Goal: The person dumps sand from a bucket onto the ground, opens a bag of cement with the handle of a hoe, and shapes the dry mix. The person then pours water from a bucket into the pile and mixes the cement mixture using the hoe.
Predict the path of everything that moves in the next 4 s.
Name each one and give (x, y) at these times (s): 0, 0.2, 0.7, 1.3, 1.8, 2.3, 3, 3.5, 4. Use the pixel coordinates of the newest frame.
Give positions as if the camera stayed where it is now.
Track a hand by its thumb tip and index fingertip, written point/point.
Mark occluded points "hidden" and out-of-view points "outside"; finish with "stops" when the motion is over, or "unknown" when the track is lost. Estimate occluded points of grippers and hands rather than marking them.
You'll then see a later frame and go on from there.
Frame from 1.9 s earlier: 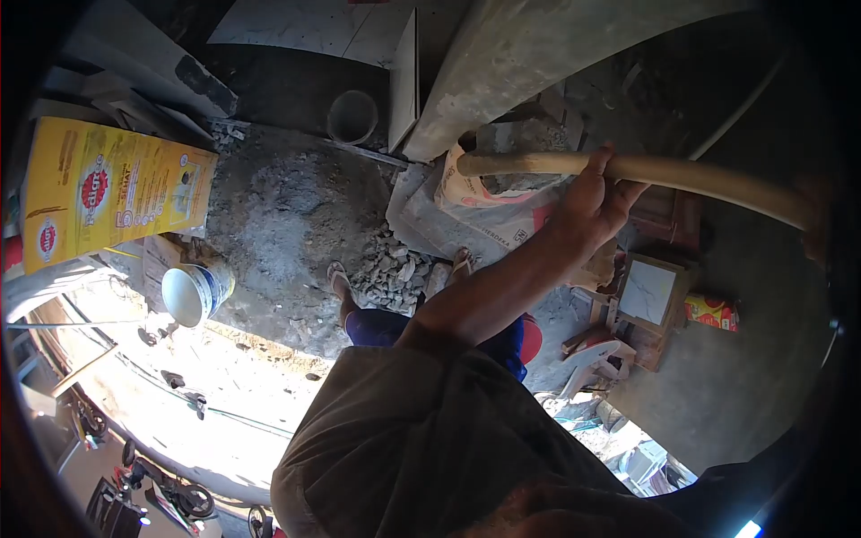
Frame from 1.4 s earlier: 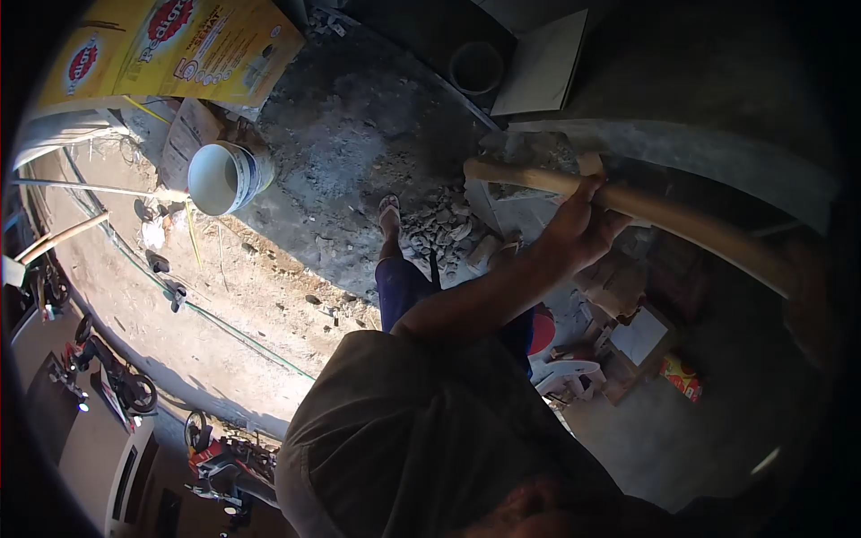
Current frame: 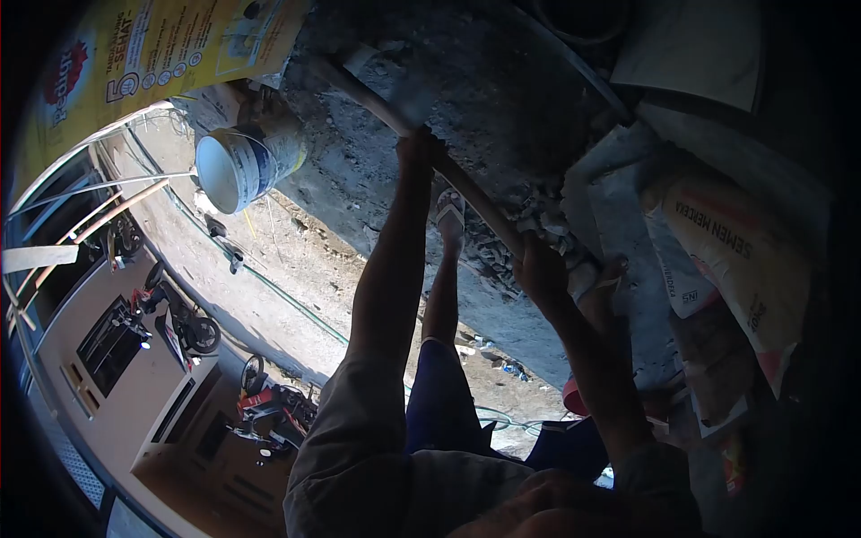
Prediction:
hoe with long wooden handle: (401, 124) (428, 145) (430, 158) (371, 95) (393, 173) (338, 158) (322, 159) (365, 117) (271, 93)
left hand: (426, 132)/(430, 135) (460, 158)/(465, 163) (451, 166)/(448, 172) (403, 105)/(393, 106) (418, 197)/(409, 195) (369, 164)/(358, 164) (368, 162)/(359, 167) (422, 114)/(420, 127) (309, 90)/(306, 99)
right hand: (522, 262)/(530, 248) (553, 297)/(560, 282) (492, 321)/(505, 303) (448, 286)/(460, 264) (420, 356)/(433, 339) (414, 294)/(422, 275) (371, 278)/(383, 253) (530, 175)/(530, 155) (310, 155)/(325, 136)

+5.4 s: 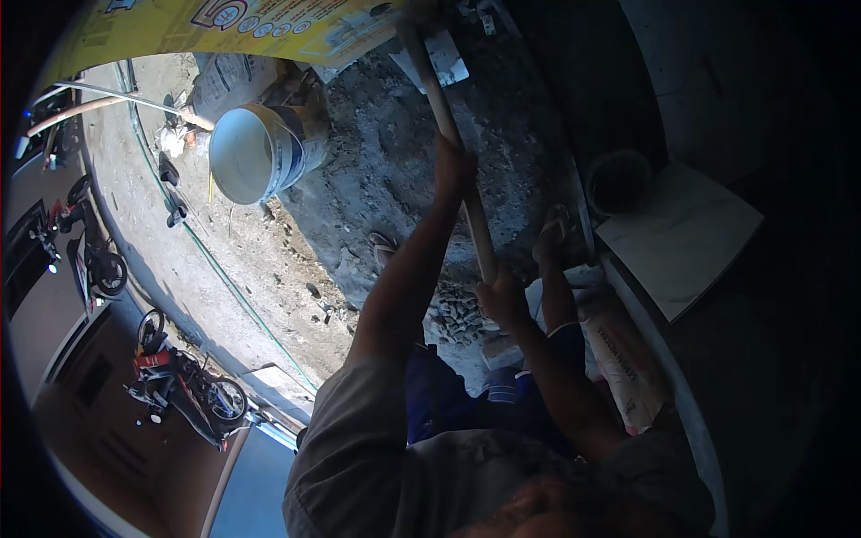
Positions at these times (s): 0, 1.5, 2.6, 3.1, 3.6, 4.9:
hoe with long wooden handle: (449, 132) (463, 212) (465, 228) (357, 169) (466, 226) (465, 244)
left hand: (469, 159)/(448, 145) (502, 245)/(477, 232) (498, 232)/(488, 235) (382, 170)/(379, 176) (507, 241)/(496, 243) (495, 219)/(497, 218)
right hand: (482, 287)/(490, 270) (551, 346)/(556, 330) (597, 318)/(596, 303) (429, 277)/(438, 262) (592, 330)/(591, 313) (638, 231)/(629, 219)

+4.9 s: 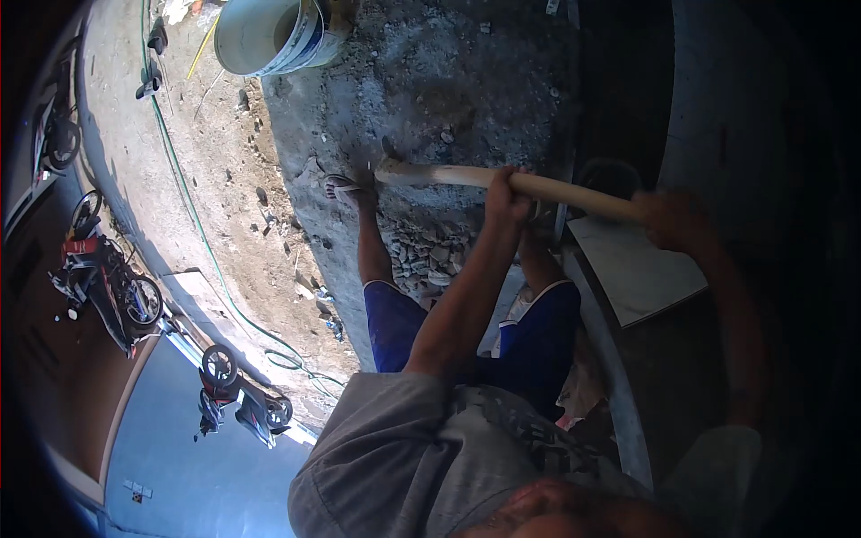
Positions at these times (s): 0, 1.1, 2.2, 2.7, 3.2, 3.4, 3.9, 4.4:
hoe with long wooden handle: (478, 178) (480, 128) (503, 134) (524, 166) (482, 165) (486, 164) (478, 148) (478, 154)
left hand: (509, 166)/(510, 167) (514, 164)/(501, 158) (509, 168)/(499, 154) (509, 190)/(503, 179) (471, 196)/(464, 188) (482, 197)/(474, 192) (500, 185)/(494, 183) (490, 184)/(481, 187)
right hand: (652, 224)/(648, 211) (528, 310)/(539, 289) (449, 288)/(462, 281) (448, 286)/(455, 283) (417, 303)/(427, 295) (463, 333)/(471, 318) (543, 278)/(555, 250) (486, 298)/(489, 289)

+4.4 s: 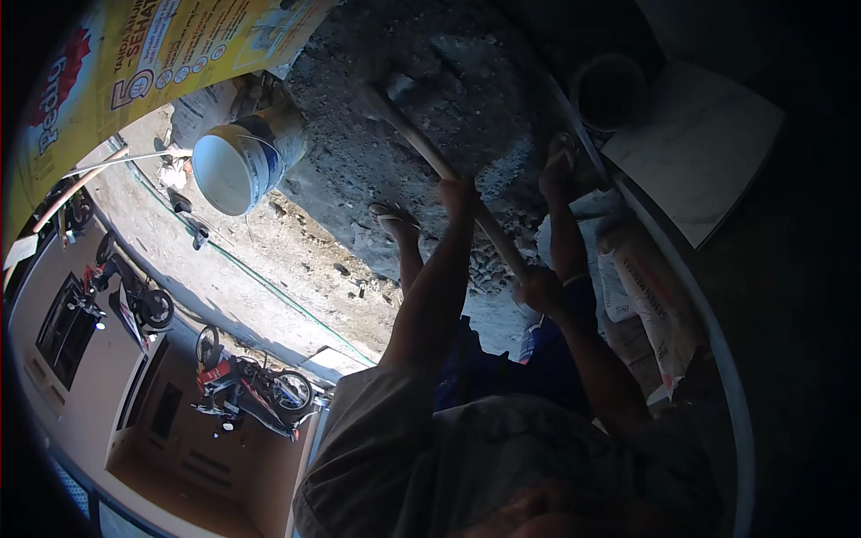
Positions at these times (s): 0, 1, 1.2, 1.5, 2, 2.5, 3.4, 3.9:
hoe with long wooden handle: (437, 161) (460, 150) (461, 176) (448, 191) (492, 135) (426, 167) (456, 181) (515, 171)
left hand: (469, 178)/(465, 186) (478, 169)/(467, 167) (481, 199)/(473, 201) (478, 201)/(477, 207) (530, 159)/(529, 159) (447, 182)/(436, 183) (490, 203)/(486, 204) (548, 190)/(545, 195)
right hand: (522, 289)/(524, 278) (503, 293)/(508, 283) (501, 322)/(506, 315) (520, 335)/(531, 314) (599, 279)/(602, 263) (472, 305)/(478, 291) (538, 323)/(543, 309) (602, 302)/(607, 289)

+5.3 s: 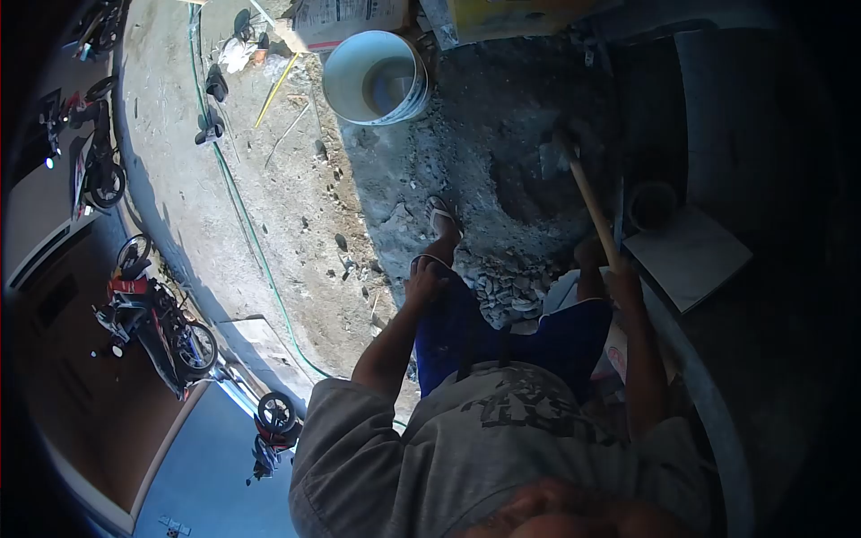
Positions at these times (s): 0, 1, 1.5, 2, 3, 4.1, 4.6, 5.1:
hoe with long wooden handle: (592, 204) (583, 165) (586, 161) (594, 166) (612, 183) (610, 176) stops
white plastic bucket with blue and yellow label: (375, 78) (375, 78) (369, 85) (456, 101) (483, 121) stops
left hand: (451, 277)/(434, 258) (330, 137)/(324, 135) (337, 79)/(336, 71) (431, 104)/(414, 87) (496, 141)/(480, 117) (526, 167)/(509, 142) stops
right hand: (610, 270)/(619, 263) (598, 215)/(609, 208) (599, 217)/(610, 205) (599, 214)/(604, 215) (601, 201)/(609, 185) (604, 218)/(605, 202) (604, 218)/(604, 210) (602, 216)/(605, 211)

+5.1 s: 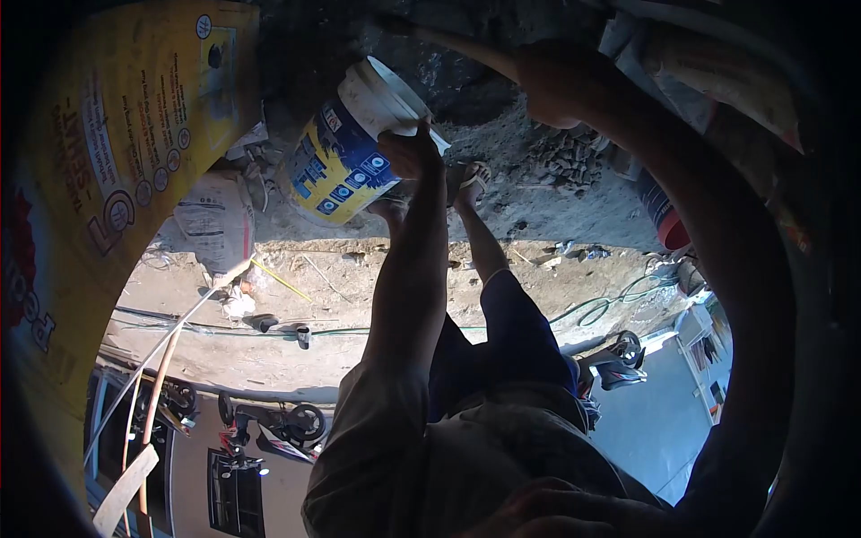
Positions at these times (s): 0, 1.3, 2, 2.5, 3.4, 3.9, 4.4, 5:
hoe with long wooden handle: (474, 50) (444, 94) (526, 117) (538, 49) (524, 53) (542, 77) (523, 90) (521, 113)
white plastic bucket with blue and yellow label: (357, 143) (281, 220) stops
left hand: (428, 120)/(389, 136) (253, 261)/(243, 257) (545, 120)/(540, 127) (547, 54)/(538, 57) (538, 66)/(528, 66) (540, 100)/(529, 96) (532, 131)/(526, 122) (523, 144)/(508, 133)
right hand: (547, 98)/(540, 79) (515, 166)/(513, 139) (593, 245)/(601, 232) (586, 185)/(591, 174) (583, 193)/(587, 177) (579, 218)/(582, 207) (559, 253)/(567, 240) (528, 275)/(538, 265)

